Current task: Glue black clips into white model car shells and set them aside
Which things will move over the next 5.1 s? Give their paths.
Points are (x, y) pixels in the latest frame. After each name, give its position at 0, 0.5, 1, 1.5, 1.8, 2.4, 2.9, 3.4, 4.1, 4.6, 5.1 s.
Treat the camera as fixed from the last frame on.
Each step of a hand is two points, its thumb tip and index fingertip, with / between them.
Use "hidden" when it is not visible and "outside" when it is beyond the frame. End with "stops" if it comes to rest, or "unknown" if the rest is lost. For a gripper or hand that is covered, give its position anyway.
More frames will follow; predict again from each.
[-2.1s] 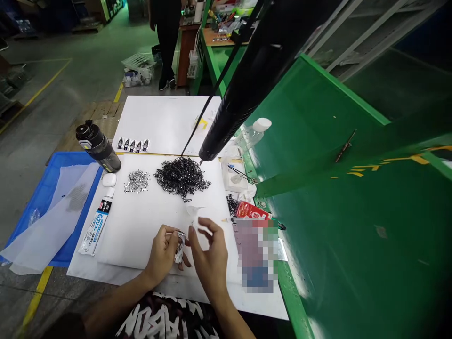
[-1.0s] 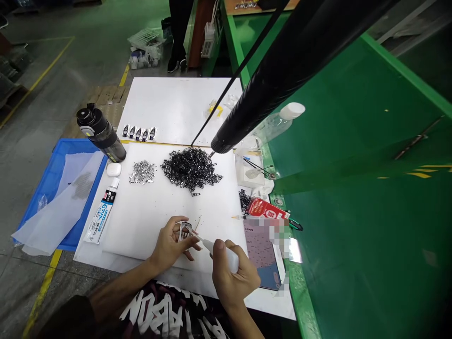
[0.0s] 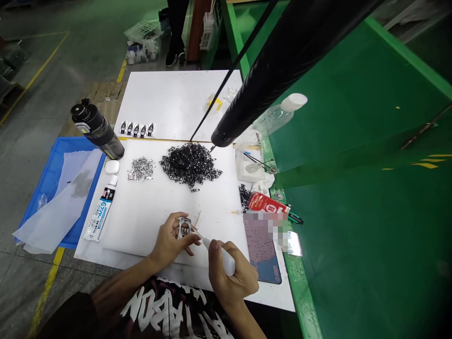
translucent glue bottle: (222, 257) (237, 260) (218, 215) (211, 206) stops
thin metal pick: hidden hidden hidden (280, 161) (278, 164) (200, 224) (194, 219) (198, 220) hidden hidden hidden
clear syringe: hidden hidden hidden hidden hidden hidden hidden hidden hidden (263, 215) (258, 229)
left hand: (202, 234)/(189, 216) (201, 234)/(188, 216) (196, 228)/(188, 217) (193, 227)/(188, 217) (192, 227)/(188, 218) (193, 226)/(188, 215) (193, 226)/(188, 215) (191, 225)/(189, 215) (181, 215)/(186, 205) stops
right hand: (211, 240)/(211, 258) (231, 240)/(229, 253) (216, 213)/(218, 204) (270, 157)/(267, 156) (264, 159)/(265, 160) (209, 225)/(212, 220) (204, 220)/(203, 212) (210, 223)/(211, 217) (278, 151)/(286, 156) (244, 213)/(268, 212) (265, 228)/(242, 221)

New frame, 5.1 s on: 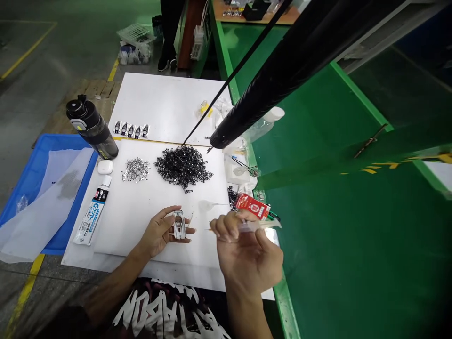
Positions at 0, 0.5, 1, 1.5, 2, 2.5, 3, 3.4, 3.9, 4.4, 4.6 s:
clear syringe: (251, 226) (214, 222) (213, 222) (213, 225) (259, 265) (226, 233) (218, 228) (218, 227) (269, 255) (234, 224) (234, 224)
right hand: (257, 224)/(236, 219) (230, 212)/(207, 221) (227, 211)/(202, 221) (227, 215)/(202, 225) (275, 263)/(233, 243) (247, 222)/(217, 227) (235, 215)/(208, 224) (235, 213)/(209, 225) (272, 238)/(242, 234) (175, 196)/(180, 205) (173, 186)/(181, 200)

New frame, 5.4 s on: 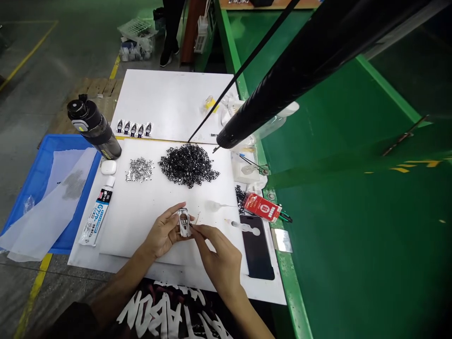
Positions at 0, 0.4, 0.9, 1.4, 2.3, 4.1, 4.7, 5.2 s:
white model car shell: (184, 223) (185, 222) (183, 221) (196, 231) (198, 238) (209, 272) (182, 239) (176, 230)
left hand: (181, 214)/(186, 204) (183, 216)/(187, 207) (181, 216)/(183, 208) (191, 232)/(190, 225) (199, 246)/(191, 244) (201, 288)/(213, 265) (186, 242)/(188, 239) (178, 232)/(180, 229)
right hand: (197, 230)/(191, 225) (191, 230)/(182, 221) (192, 234)/(185, 221) (197, 231)/(197, 230) (206, 241)/(200, 226) unknown

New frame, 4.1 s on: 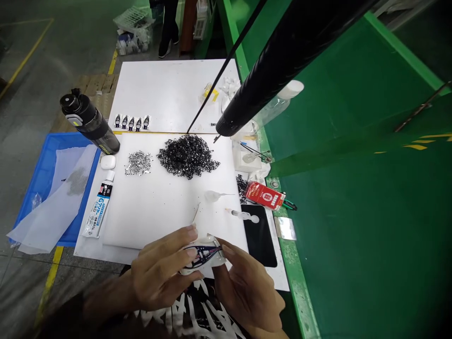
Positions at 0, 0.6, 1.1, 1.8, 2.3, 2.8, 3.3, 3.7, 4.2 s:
white model car shell: (202, 255) (181, 229) (176, 221) (176, 220) (177, 221) (176, 221) (176, 222) (177, 223) (180, 224)
wooden toothpick: (196, 212) (196, 212) (201, 215) (189, 225) (194, 224) (206, 226) stops
left hand: (196, 272)/(202, 247) (184, 231)/(187, 229) (178, 223)/(180, 220) (178, 223)/(181, 220) (177, 223)/(181, 220) (179, 223)/(180, 221) (182, 223)/(180, 222) (184, 225)/(180, 222) (189, 226)/(184, 222)

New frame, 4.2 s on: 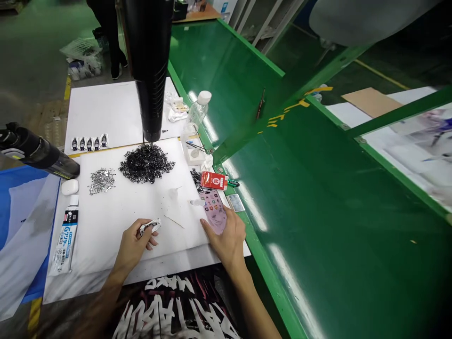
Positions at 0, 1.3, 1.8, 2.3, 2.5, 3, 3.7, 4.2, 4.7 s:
white model car shell: (104, 140) (104, 140) (103, 143) (97, 147) (93, 149) (132, 236) (147, 217) (152, 222) (154, 229)
left hand: (156, 225)/(154, 223) (117, 162)/(118, 156) (109, 108)/(106, 107) (108, 105)/(107, 108) (89, 149)/(84, 153) (134, 247)/(131, 234) (142, 212)/(147, 220) (151, 212)/(154, 208) (150, 211)/(151, 220)

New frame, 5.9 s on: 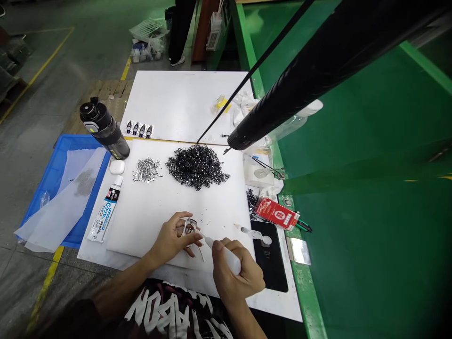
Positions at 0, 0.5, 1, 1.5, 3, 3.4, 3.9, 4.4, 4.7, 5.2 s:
translucent glue bottle: (227, 256) (227, 255) (226, 254) (223, 258) (216, 206) stops
thin metal pick: hidden hidden hidden hidden hidden (281, 172) (244, 194) (203, 219) hidden hidden
left hand: (202, 233)/(193, 216) (203, 233)/(193, 217) (203, 232)/(192, 216) (203, 234)/(192, 216) (189, 219)/(183, 216) (191, 221)/(187, 215) (198, 230)/(191, 216) (197, 228)/(192, 216) (196, 225)/(192, 217) (186, 218)/(193, 210)
right hand: (216, 239)/(221, 265) (213, 235)/(211, 251) (214, 235)/(211, 253) (212, 240)/(211, 252) (314, 178)/(315, 171) (282, 166)/(279, 161) unknown

